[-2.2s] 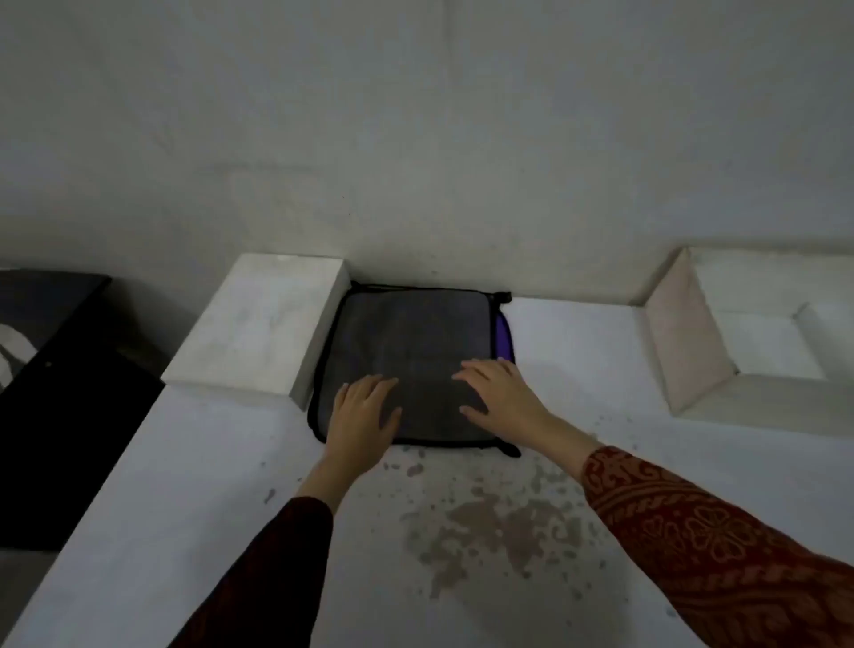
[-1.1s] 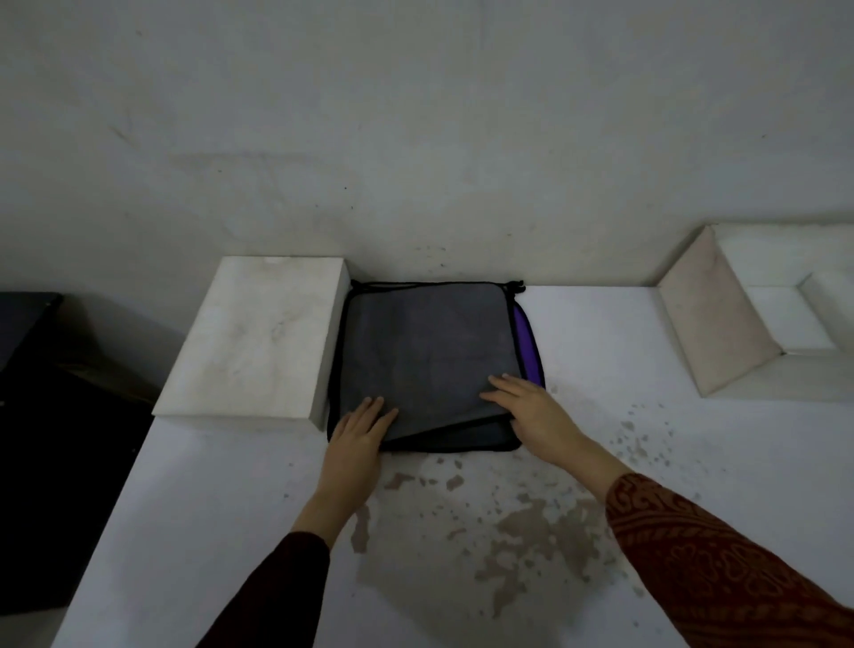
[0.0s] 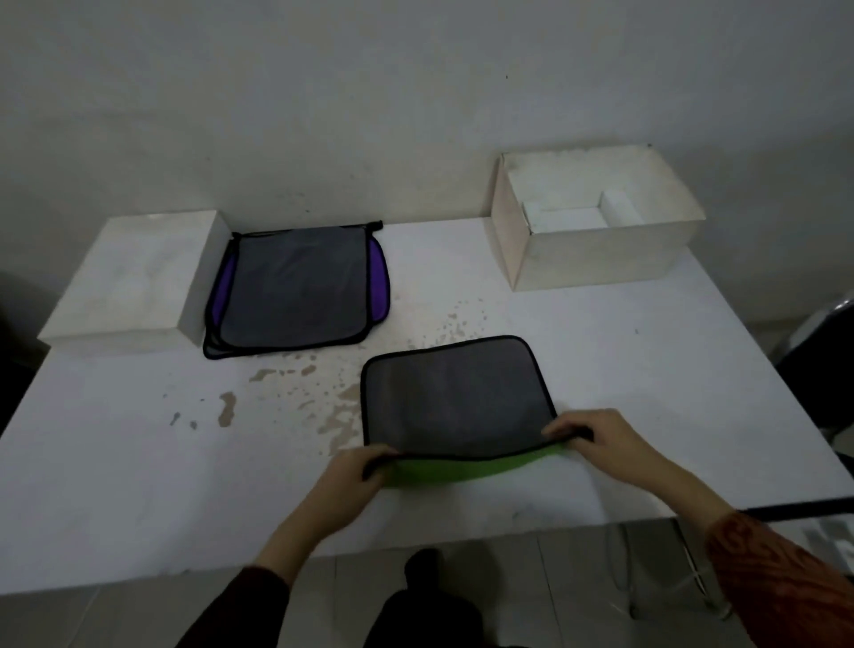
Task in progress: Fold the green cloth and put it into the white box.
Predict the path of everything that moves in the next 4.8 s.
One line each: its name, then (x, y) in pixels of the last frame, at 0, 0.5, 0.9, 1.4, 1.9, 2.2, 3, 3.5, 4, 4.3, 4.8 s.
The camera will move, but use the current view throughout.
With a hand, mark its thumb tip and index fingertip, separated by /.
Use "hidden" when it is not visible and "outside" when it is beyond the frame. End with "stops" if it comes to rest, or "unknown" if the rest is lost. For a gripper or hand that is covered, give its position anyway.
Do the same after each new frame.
green and gray cloth: (458, 408) (455, 386) (449, 387) (407, 385) (405, 391) (379, 385) (392, 389) (526, 231) (590, 206) (590, 214) (594, 216)
left hand: (388, 461)/(410, 455) (370, 358)/(367, 365) (373, 380)/(369, 388) (359, 401)/(362, 400) (369, 400)/(357, 390) (364, 394)/(371, 394) (365, 383)/(381, 388) (509, 240)/(500, 206) (579, 212)/(566, 193) (589, 219)/(573, 211) (573, 235)/(580, 214)
right hand: (574, 438)/(546, 435) (522, 339)/(525, 340) (516, 378)/(539, 371) (418, 377)/(416, 354) (423, 402)/(448, 388) (389, 405)/(391, 367) (406, 388)/(398, 358) (532, 240)/(527, 195) (598, 203)/(589, 180) (586, 223)/(578, 211) (584, 250)/(576, 242)

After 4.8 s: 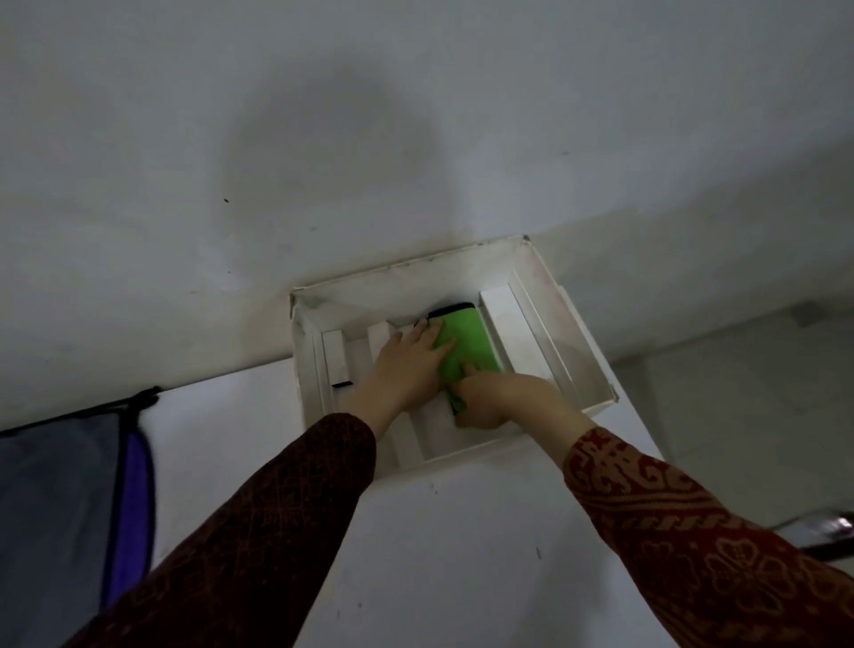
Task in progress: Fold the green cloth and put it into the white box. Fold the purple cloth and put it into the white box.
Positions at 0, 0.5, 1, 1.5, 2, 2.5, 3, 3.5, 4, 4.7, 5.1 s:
purple and gray cloth: (51, 521) (51, 521) (51, 521) (51, 521) (34, 525) (18, 591) outside outside outside outside outside
left hand: (440, 376)/(450, 334) (432, 364)/(443, 327) (107, 501)/(112, 438) outside/(3, 619) outside outside outside outside outside outside outside
right hand: (454, 409)/(450, 379) (457, 393)/(460, 354) (126, 511)/(117, 478) outside outside outside outside (270, 636)/(280, 626) outside outside outside

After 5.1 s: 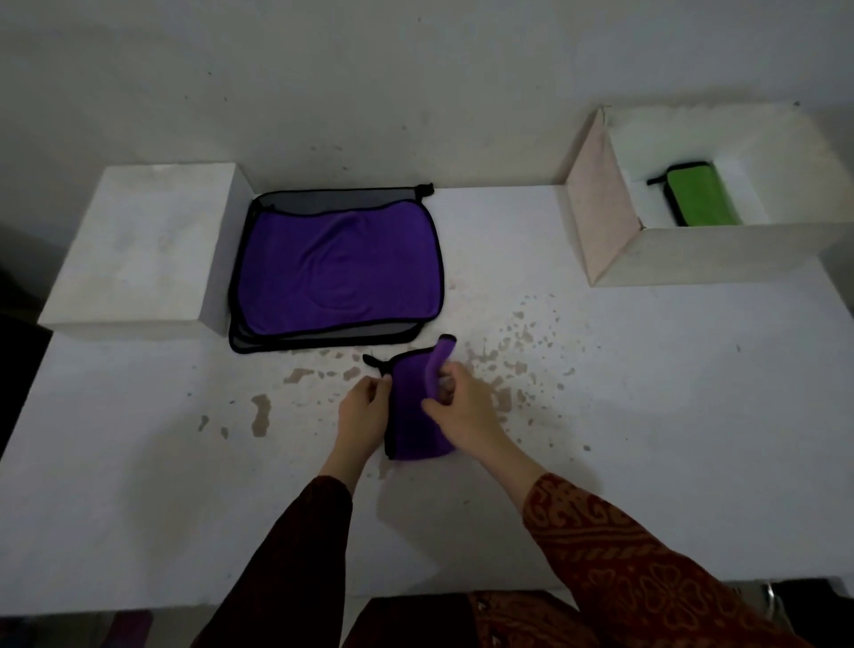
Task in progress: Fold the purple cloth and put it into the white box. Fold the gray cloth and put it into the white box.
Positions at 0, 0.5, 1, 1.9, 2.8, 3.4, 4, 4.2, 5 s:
purple and gray cloth: (419, 401) (402, 409) (545, 292) (658, 204) (673, 201) (658, 197) stops
gray cloth with purple side: (339, 267) (339, 267) (339, 267) (339, 267) (339, 267) (339, 267) (339, 267) (341, 267) (427, 327)
left hand: (387, 373)/(391, 396) (388, 369)/(397, 392) (545, 271)/(553, 254) (663, 200)/(651, 196) (678, 201)/(675, 157) (432, 295)/(406, 269) (353, 335)/(351, 307) (328, 351)/(341, 311) (311, 372)/(350, 350)
right hand: (424, 398)/(431, 373) (443, 397)/(430, 386) (567, 288)/(554, 240) (678, 208)/(662, 171) (681, 210)/(685, 156) (485, 269)/(468, 253) (398, 312)/(368, 279) (398, 287)/(376, 266) (551, 344)/(517, 333)

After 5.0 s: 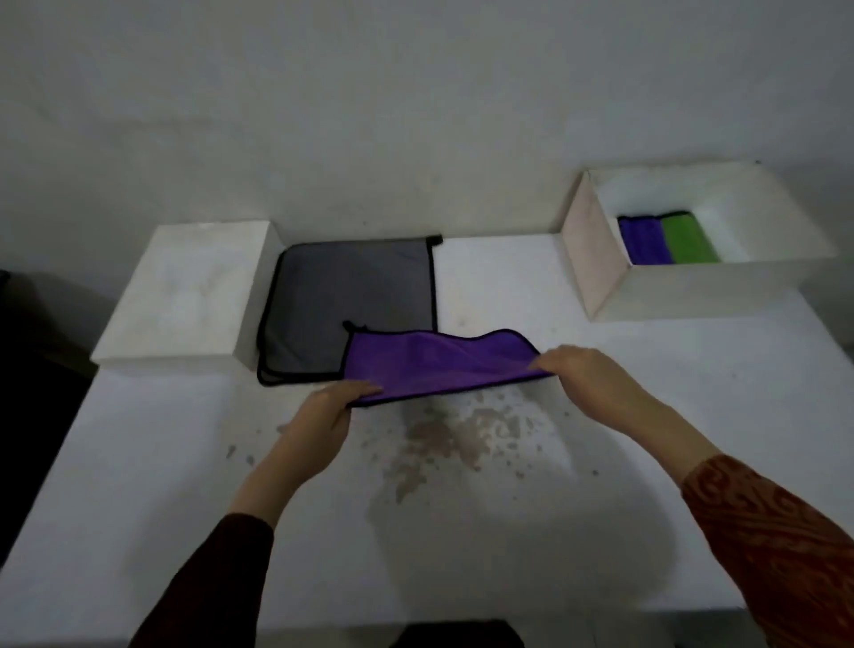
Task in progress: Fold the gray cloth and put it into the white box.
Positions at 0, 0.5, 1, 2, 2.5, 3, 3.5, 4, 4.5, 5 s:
gray cloth with purple side: (443, 363) (482, 469) (480, 447) (425, 457) (397, 450) (399, 450) (560, 332) (709, 207) (700, 266) (697, 281)
left hand: (338, 404)/(373, 384) (374, 508)/(391, 504) (391, 437)/(367, 438) (388, 455)/(382, 473) (360, 440)/(365, 455) (394, 444)/(402, 442) (533, 303)/(527, 293) (677, 200)/(662, 197) (675, 271)/(656, 251) (678, 276)/(653, 254)
right hand: (559, 376)/(526, 367) (617, 486)/(582, 476) (562, 430)/(579, 423) (448, 442)/(448, 427) (399, 444)/(412, 418) (409, 448)/(412, 446) (575, 320)/(561, 298) (721, 197)/(715, 185) (713, 263)/(706, 237) (711, 285)/(702, 248)

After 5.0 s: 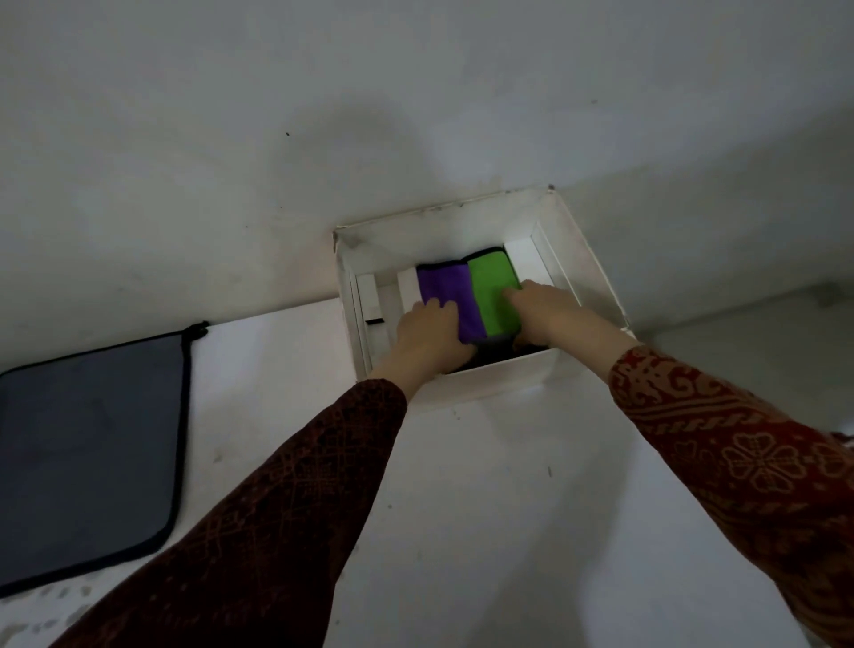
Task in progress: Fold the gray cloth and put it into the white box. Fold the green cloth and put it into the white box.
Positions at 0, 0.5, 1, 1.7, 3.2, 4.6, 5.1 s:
green and gray cloth: (87, 457) (87, 457) (87, 457) (83, 454) outside (251, 619) (190, 629)
left hand: (473, 345)/(449, 314) (467, 353)/(456, 307) (275, 383)/(269, 328) (23, 592)/(48, 525) outside outside outside
right hand: (516, 346)/(508, 295) (515, 333)/(500, 296) (323, 356)/(314, 318) (108, 549)/(112, 524) outside (294, 619)/(306, 592) outside

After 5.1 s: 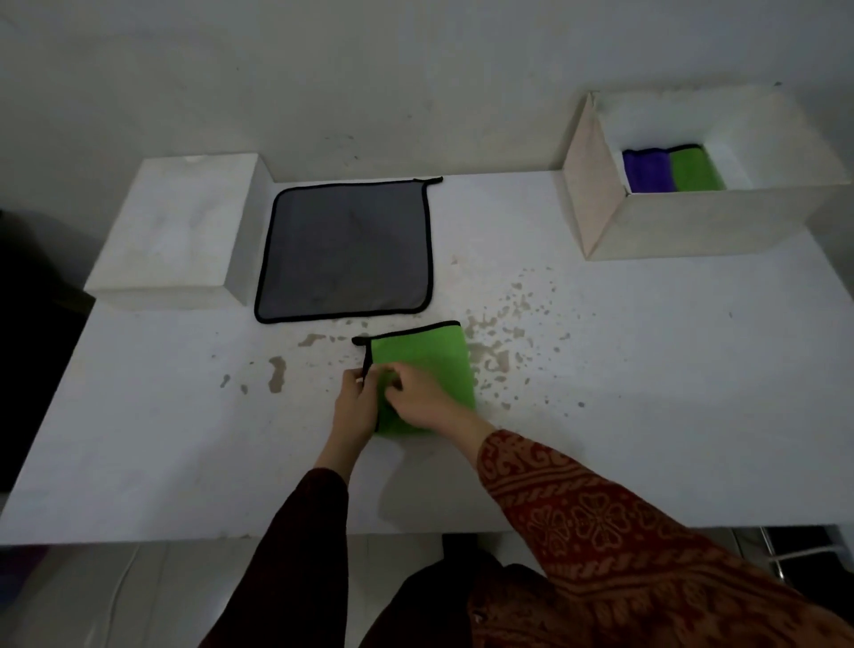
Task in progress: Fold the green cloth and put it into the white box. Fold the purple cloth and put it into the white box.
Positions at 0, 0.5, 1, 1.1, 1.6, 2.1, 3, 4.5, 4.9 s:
green and gray cloth: (424, 374) (408, 378) (388, 378) (385, 382) (478, 328) (664, 142) (628, 173) (624, 165) (624, 165)
left hand: (377, 367)/(374, 373) (378, 389)/(372, 378) (368, 374)/(373, 376) (364, 376)/(372, 376) (463, 313)/(468, 313) (656, 137)/(633, 86) (627, 188)/(611, 141) (396, 294)/(389, 258) (375, 313)/(370, 287)
right hand: (387, 387)/(383, 367) (431, 385)/(446, 358) (370, 413)/(367, 371) (388, 401)/(372, 375) (491, 316)/(491, 298) (668, 135)/(696, 75) (631, 197)/(619, 146) (437, 269)/(426, 247) (411, 297)/(410, 292)

